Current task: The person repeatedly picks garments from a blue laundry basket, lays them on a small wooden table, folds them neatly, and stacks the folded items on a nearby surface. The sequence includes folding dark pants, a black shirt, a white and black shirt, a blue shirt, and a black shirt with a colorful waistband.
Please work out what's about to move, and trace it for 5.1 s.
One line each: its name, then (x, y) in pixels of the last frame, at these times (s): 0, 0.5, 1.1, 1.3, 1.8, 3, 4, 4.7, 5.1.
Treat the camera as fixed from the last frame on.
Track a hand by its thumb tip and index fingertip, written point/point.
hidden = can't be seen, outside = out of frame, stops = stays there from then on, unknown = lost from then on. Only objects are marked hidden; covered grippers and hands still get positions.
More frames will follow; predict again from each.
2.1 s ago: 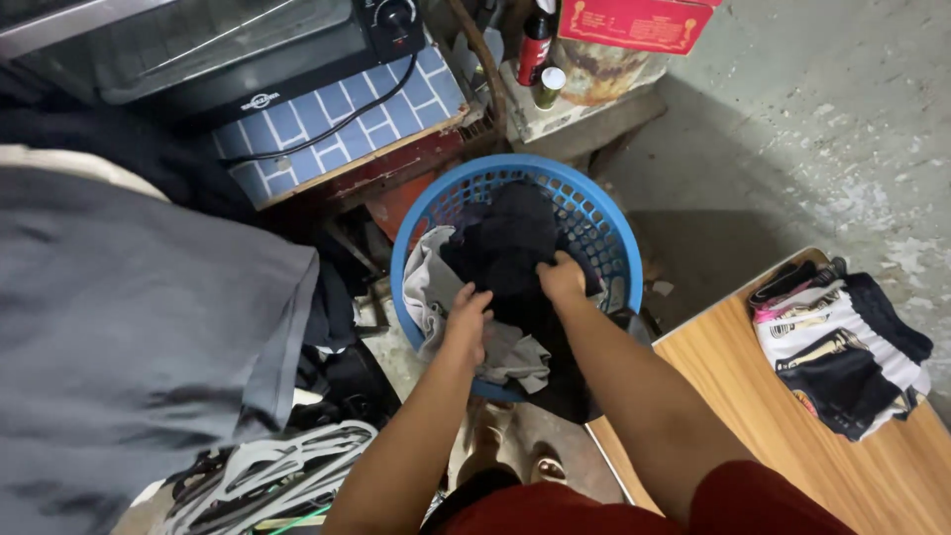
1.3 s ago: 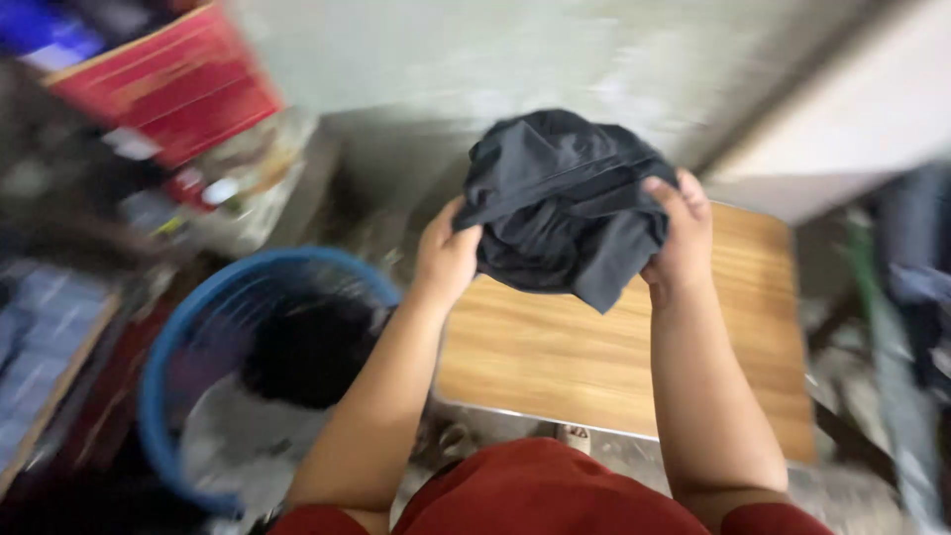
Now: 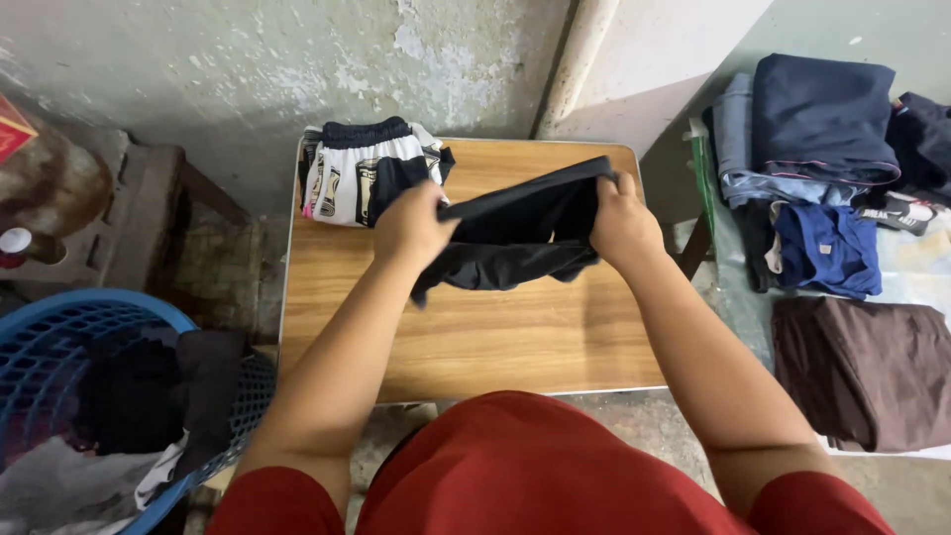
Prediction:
black T-shirt with colorful print: (517, 235) (530, 201) (545, 222) (545, 210) (544, 214) (606, 242) (480, 273) (488, 263) (492, 265)
left hand: (446, 216)/(439, 196) (427, 168)/(429, 145) (434, 200)/(416, 179) (427, 162)/(429, 144) (399, 132)/(401, 125) (497, 279)/(484, 258) (403, 373)/(389, 351) (467, 378)/(462, 369) (452, 368)/(442, 347)
right hand: (604, 217)/(597, 184) (625, 176)/(658, 166) (698, 189)/(687, 160) (678, 195)/(686, 150) (701, 191)/(710, 179) outside (602, 345)/(625, 339) (600, 286)/(598, 273) (610, 319)/(606, 293)

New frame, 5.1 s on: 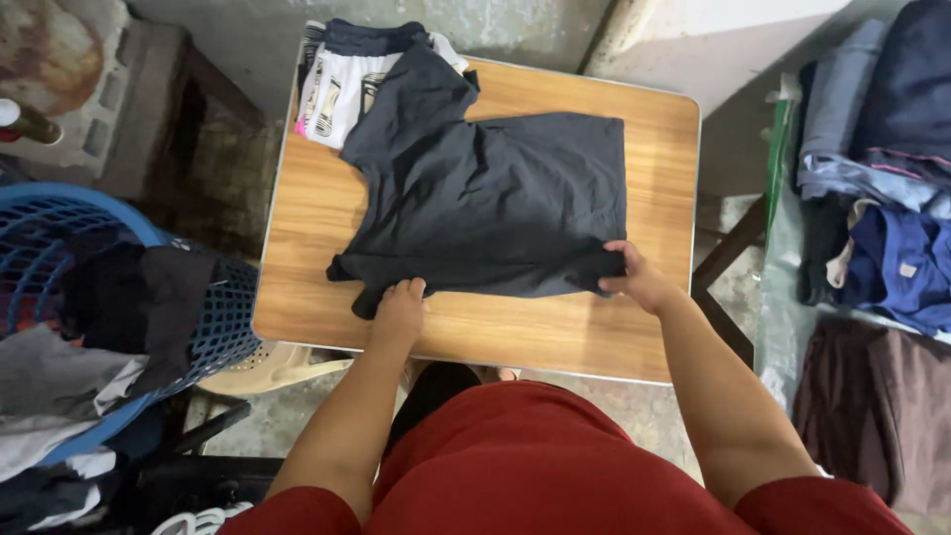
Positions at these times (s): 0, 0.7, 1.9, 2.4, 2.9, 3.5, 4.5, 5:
black T-shirt with colorful print: (483, 205) (507, 164) (515, 129) outside (498, 210) (503, 231) (499, 235) (499, 241)
left hand: (426, 307)/(419, 285) (398, 208)/(397, 181) outside outside (374, 309)/(393, 300) (387, 306)/(406, 295) (367, 278)/(346, 257) (407, 209)/(392, 178)
right hand: (602, 281)/(603, 251) (695, 200)/(704, 176) (851, 3)/outside outside (658, 317)/(649, 310) (662, 324)/(649, 318) (635, 307)/(633, 301) (498, 235)/(507, 218)

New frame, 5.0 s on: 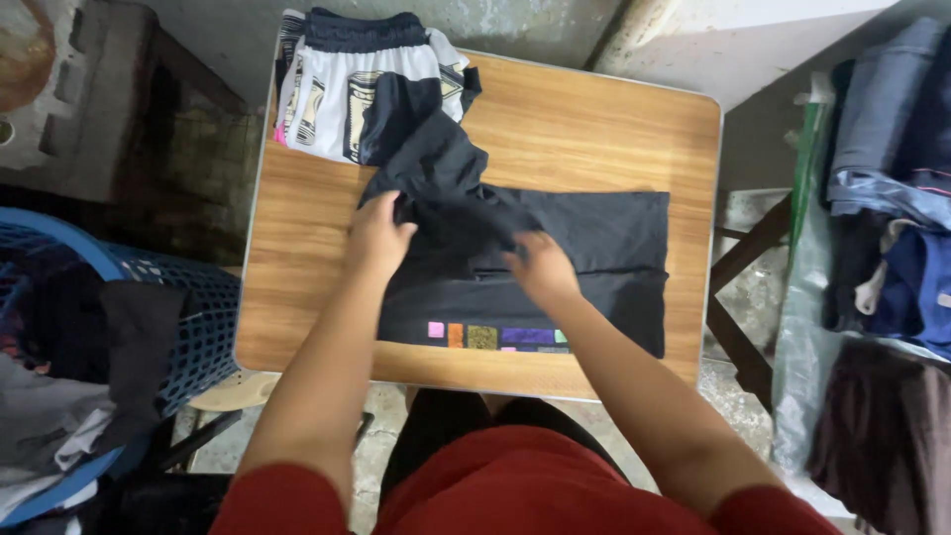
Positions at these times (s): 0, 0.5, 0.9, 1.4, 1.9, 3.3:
black T-shirt with colorful print: (513, 265) (506, 264) (501, 255) (501, 254) (508, 262) (514, 304)
left hand: (412, 229)/(396, 195) (427, 223)/(421, 203) (409, 245)/(426, 221) (371, 312)/(390, 312) (412, 161)/(395, 138) (407, 268)/(382, 249)
right hand: (511, 258)/(522, 238) (475, 253)/(485, 238) (478, 272)/(485, 260) (485, 330)/(476, 316) (639, 223)/(635, 198) (638, 301)/(676, 292)

